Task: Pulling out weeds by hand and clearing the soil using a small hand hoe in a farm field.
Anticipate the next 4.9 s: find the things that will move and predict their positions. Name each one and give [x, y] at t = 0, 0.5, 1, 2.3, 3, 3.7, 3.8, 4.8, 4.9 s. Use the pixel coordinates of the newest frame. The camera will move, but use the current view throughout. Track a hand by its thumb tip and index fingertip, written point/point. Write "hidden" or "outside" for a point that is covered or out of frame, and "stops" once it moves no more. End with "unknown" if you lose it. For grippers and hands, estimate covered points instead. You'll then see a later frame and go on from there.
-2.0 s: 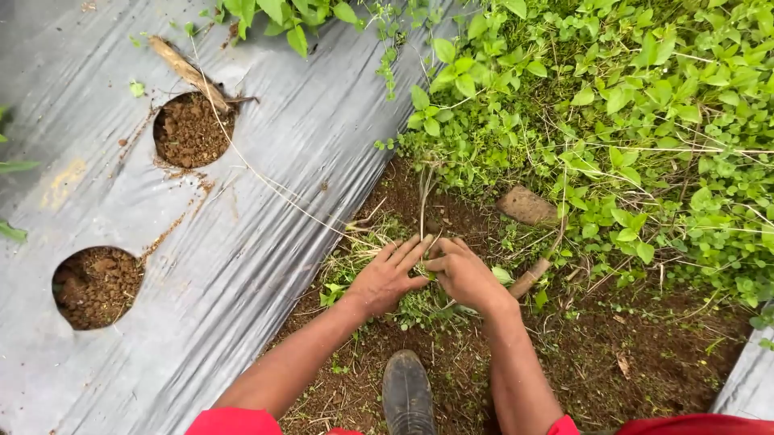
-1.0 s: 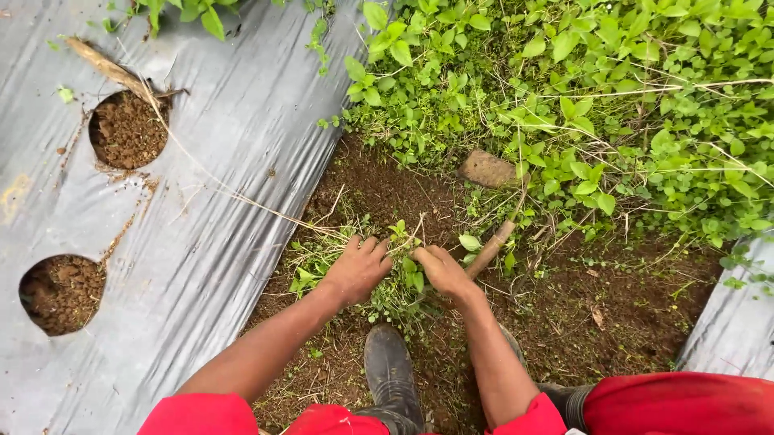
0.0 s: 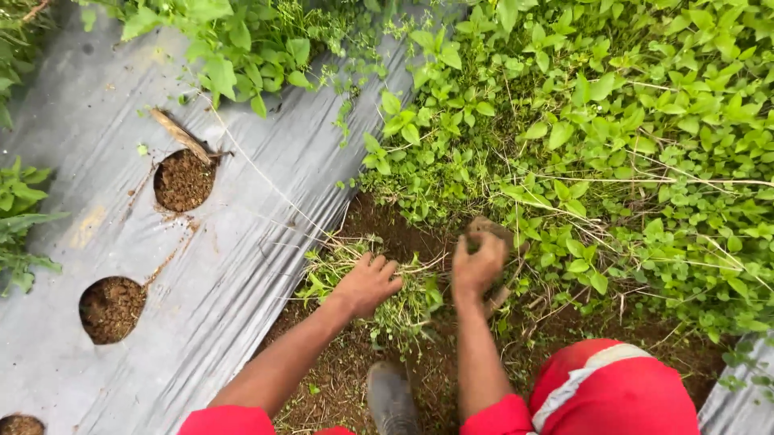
small hand hoe with wooden handle: [513, 275] [533, 287] [550, 287] stops
bunch of loose weeds: [385, 290] [406, 279] [399, 286] stops
left hand: [363, 308]/[397, 283] [385, 284]/[417, 265] [386, 288]/[412, 276] [390, 288]/[414, 269] [389, 292]/[415, 270] [387, 291]/[409, 265] stops
right hand: [465, 241]/[470, 237] [536, 235]/[535, 231] [448, 242]/[457, 236] [446, 228]/[449, 219] [429, 245]/[434, 238] [434, 254]/[432, 244] [433, 273]/[428, 250] [435, 261]/[427, 253] [433, 273]/[422, 253]

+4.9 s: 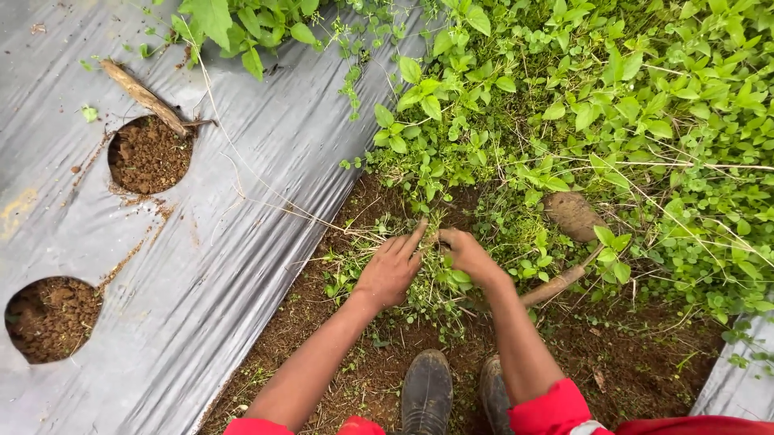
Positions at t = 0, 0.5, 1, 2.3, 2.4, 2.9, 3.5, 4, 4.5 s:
right hand: [445, 259]/[432, 238] [456, 191]/[455, 183] [435, 254]/[432, 239] [445, 252]/[448, 221] [429, 246]/[434, 246] [414, 254]/[421, 202] [436, 218]/[429, 210] [442, 262]/[435, 253] [391, 205]/[434, 188]

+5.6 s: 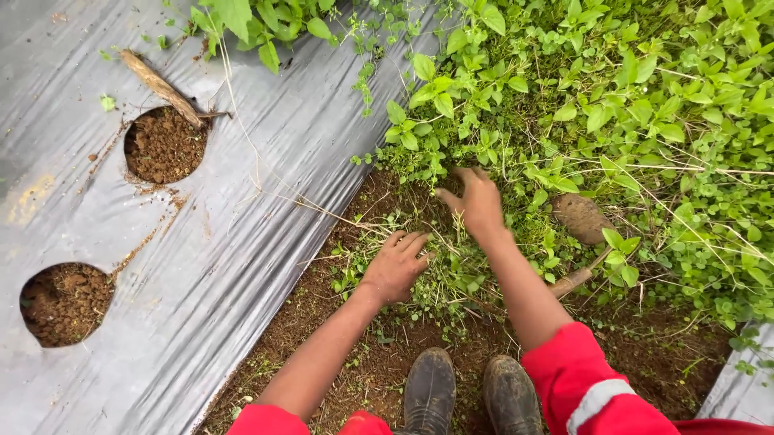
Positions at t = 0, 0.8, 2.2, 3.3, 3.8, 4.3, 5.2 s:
left hand: [414, 276]/[436, 256] [405, 273]/[437, 238] [408, 276]/[434, 244] [407, 277]/[431, 242] [410, 276]/[428, 247] [408, 274]/[435, 240] [409, 274]/[435, 243]
right hand: [436, 193]/[452, 173] [450, 240]/[434, 232] [411, 186]/[437, 162] [405, 192]/[430, 160] [429, 172]/[430, 172] [441, 238]/[430, 231] [442, 224]/[439, 225]

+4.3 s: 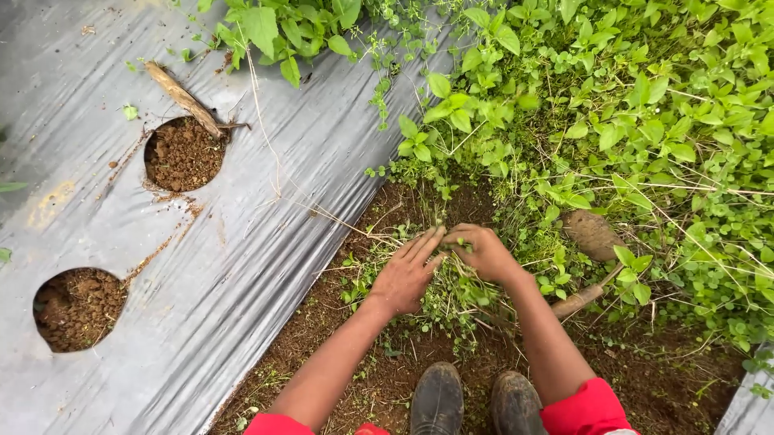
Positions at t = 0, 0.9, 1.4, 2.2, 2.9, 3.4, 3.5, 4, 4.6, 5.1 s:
right hand: [453, 250]/[442, 244] [453, 236]/[450, 237] [436, 181]/[437, 164] [439, 199]/[456, 183] [429, 204]/[422, 201] [430, 199]/[431, 180] [409, 188]/[420, 165] [420, 206]/[415, 195] [407, 190]/[409, 171] [416, 206]/[411, 201]

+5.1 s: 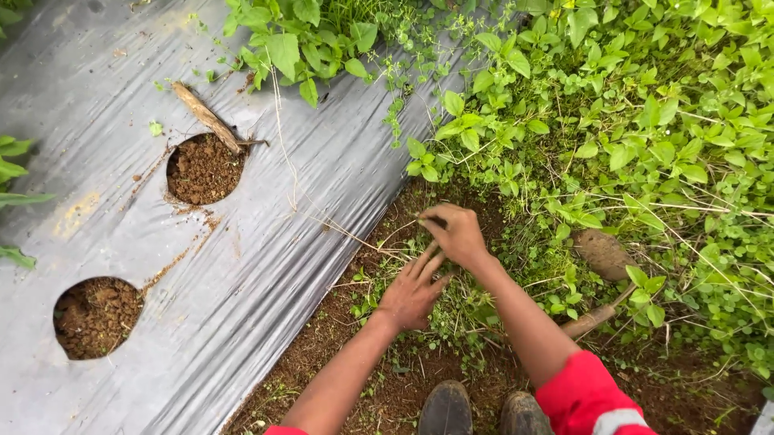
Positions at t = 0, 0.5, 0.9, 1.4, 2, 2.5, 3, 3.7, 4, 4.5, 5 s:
right hand: [425, 222]/[421, 217] [425, 218]/[442, 222] [447, 220]/[445, 216] [413, 223]/[434, 214] [459, 261]/[454, 256] [435, 169]/[436, 169] [440, 211]/[434, 201] [427, 186]/[439, 161] [437, 178]/[435, 174] [420, 184]/[438, 160] [431, 195]/[424, 190]

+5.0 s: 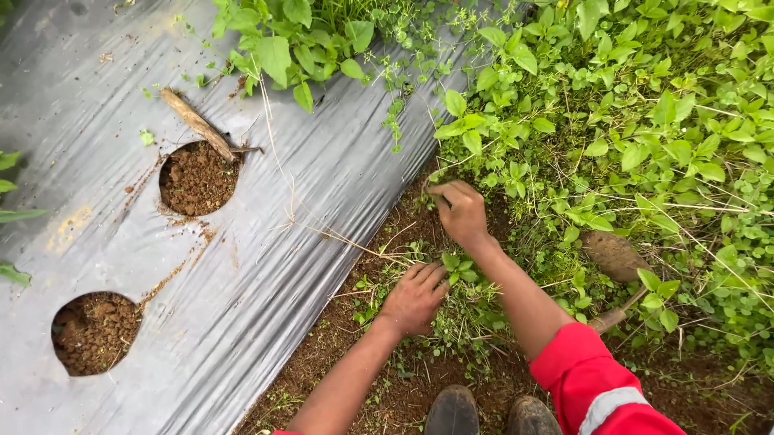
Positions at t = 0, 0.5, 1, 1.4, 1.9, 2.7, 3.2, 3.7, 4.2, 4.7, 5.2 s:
small hand hoe with wooden handle: [622, 313] [622, 313] [622, 313] [622, 313] [622, 313] [622, 313] [622, 313] [622, 313] [622, 313] [622, 313] [708, 330]
bunch of loose weeds: [447, 307] [446, 308] [446, 307] [447, 306] [447, 306] [450, 305] [450, 306] [451, 312] [452, 318] [475, 310] [490, 343]
left hand: [439, 302]/[453, 284] [432, 305]/[457, 281] [438, 303]/[456, 284] [434, 301]/[456, 279] [433, 308]/[457, 281] [435, 307]/[453, 285] [432, 307]/[453, 285] [432, 313]/[455, 286] [432, 322]/[466, 294] [444, 308]/[488, 287] [457, 336]/[499, 328]
right hand: [433, 197]/[426, 193] [449, 213]/[459, 204] [434, 195]/[433, 185] [467, 263]/[454, 251] [450, 194]/[449, 192] [496, 209]/[495, 185] [481, 238]/[478, 234] [463, 211]/[473, 190] [479, 284]/[467, 266] [571, 312]/[595, 333] [661, 337]/[694, 351]

